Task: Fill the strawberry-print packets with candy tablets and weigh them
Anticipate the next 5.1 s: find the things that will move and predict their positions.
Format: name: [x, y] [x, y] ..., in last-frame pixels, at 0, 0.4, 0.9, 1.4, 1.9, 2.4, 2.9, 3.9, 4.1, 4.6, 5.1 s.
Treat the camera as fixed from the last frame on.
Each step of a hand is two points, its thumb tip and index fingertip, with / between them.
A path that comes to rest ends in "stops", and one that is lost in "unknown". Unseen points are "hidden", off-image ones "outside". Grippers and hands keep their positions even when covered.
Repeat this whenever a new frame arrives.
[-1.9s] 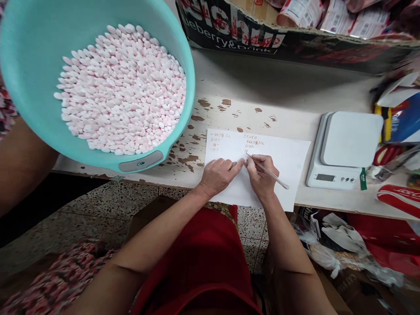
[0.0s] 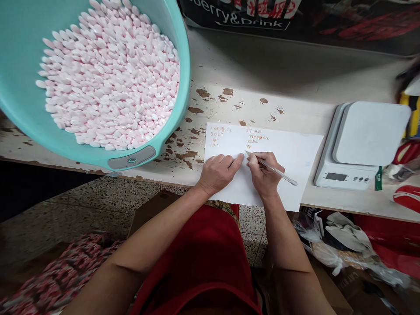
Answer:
right hand: [252, 155]/[253, 157] [254, 155]/[254, 157] [255, 156]/[255, 157] [256, 156]/[256, 158] [256, 156]/[256, 159] [257, 156]/[258, 160] [257, 160]/[258, 163] stops

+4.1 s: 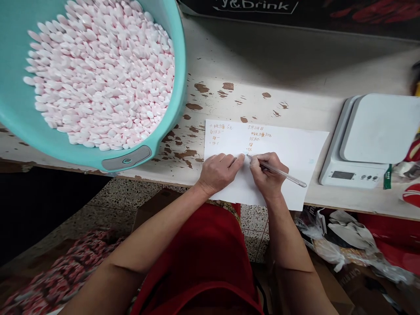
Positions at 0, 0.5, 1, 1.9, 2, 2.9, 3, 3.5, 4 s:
silver pen: [277, 171] [279, 172] [279, 173] [280, 173] [281, 173] [287, 170] [295, 166] [339, 259] hidden
white sheet of paper with notes: [262, 164] [263, 164] [263, 164] [263, 164] [263, 164] [259, 167] [260, 167] [271, 185] hidden
left hand: [235, 161]/[242, 157] [235, 161]/[242, 157] [235, 160]/[242, 157] [236, 160]/[242, 158] [236, 160]/[242, 158] [235, 162]/[242, 159] [236, 163]/[242, 159] [236, 207]/[231, 194] unknown
right hand: [255, 158]/[256, 162] [258, 157]/[259, 161] [259, 158]/[259, 163] [259, 159]/[260, 163] [258, 158]/[259, 163] [265, 159]/[266, 163] [272, 157]/[272, 161] [311, 248]/[305, 232] unknown

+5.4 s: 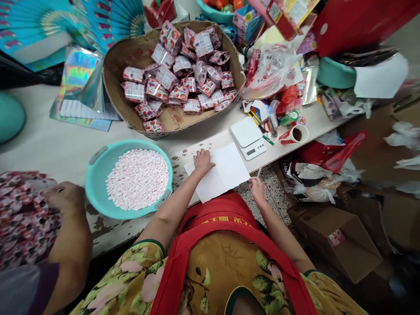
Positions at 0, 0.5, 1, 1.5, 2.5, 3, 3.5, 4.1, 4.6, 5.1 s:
silver pen: [258, 175] [288, 134] [333, 71] hidden hidden hidden hidden hidden hidden hidden
white sheet of paper with notes: [218, 171] [227, 158] [272, 73] [269, 35] stops
white digital scale: [248, 138] [248, 138] [248, 138] [248, 138] [251, 138] [249, 139] [235, 149] stops
left hand: [214, 163]/[209, 154] [211, 164]/[211, 168] [220, 119]/[218, 111] [237, 132]/[235, 130] [246, 141]/[243, 138] unknown
right hand: [253, 178]/[250, 180] [253, 172]/[257, 159] [314, 78]/[306, 82] [316, 36]/[308, 42] [285, 98]/[282, 95] [259, 136]/[259, 131] [245, 146]/[245, 140] [224, 36]/[229, 30] [193, 48]/[202, 46] [188, 81]/[192, 75]

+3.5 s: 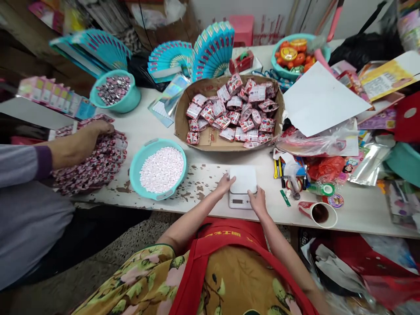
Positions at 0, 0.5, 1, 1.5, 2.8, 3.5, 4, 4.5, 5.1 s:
right hand: [250, 190]/[256, 185] [268, 97]/[277, 93] [245, 96]/[254, 95] [226, 118]/[235, 113] [250, 212]/[251, 204] [230, 219]/[231, 222] [261, 248]/[263, 249] [269, 240]/[269, 242] [275, 246]/[273, 251]

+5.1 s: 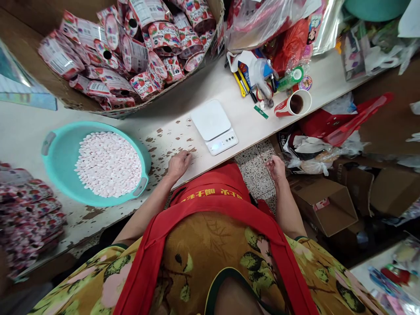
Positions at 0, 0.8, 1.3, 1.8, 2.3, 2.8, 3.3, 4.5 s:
white digital scale: [215, 127] [214, 128] [205, 131] stops
teal basin of candy tablets: [97, 163] [97, 163] [95, 167] [131, 162] stops
strawberry-print packet: hidden hidden hidden hidden [182, 59] [180, 160] [153, 163] [142, 157]
handful of pink candy tablets: hidden hidden hidden hidden hidden [148, 156] [112, 165] [117, 162]
left hand: [190, 156]/[190, 156] [196, 116]/[196, 118] [143, 162]/[143, 161] [173, 171]/[179, 170] [164, 156]/[151, 146] [153, 153]/[153, 153] [89, 155]/[110, 156] [102, 147]/[110, 153]
right hand: [272, 156]/[271, 161] [225, 123]/[226, 128] [208, 111]/[211, 101] [125, 40]/[150, 51] [180, 68]/[183, 66] [173, 166]/[182, 152] [147, 172]/[146, 161] [141, 165]/[138, 156]

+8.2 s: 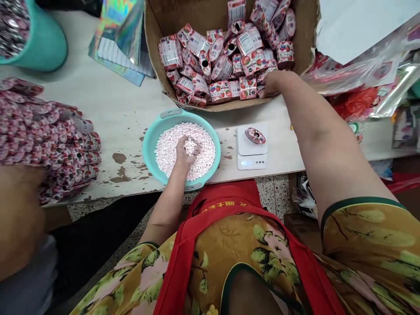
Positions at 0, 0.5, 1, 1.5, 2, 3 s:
strawberry-print packet: hidden hidden hidden [200, 153] [195, 150] [196, 144]
handful of pink candy tablets: [190, 146] [190, 147] [189, 146] [184, 147] [183, 147] [183, 139]
left hand: [186, 134]/[190, 140] [181, 134]/[188, 140] [183, 133]/[188, 138] [172, 130]/[179, 139] [175, 127]/[179, 138] [169, 118]/[182, 128]

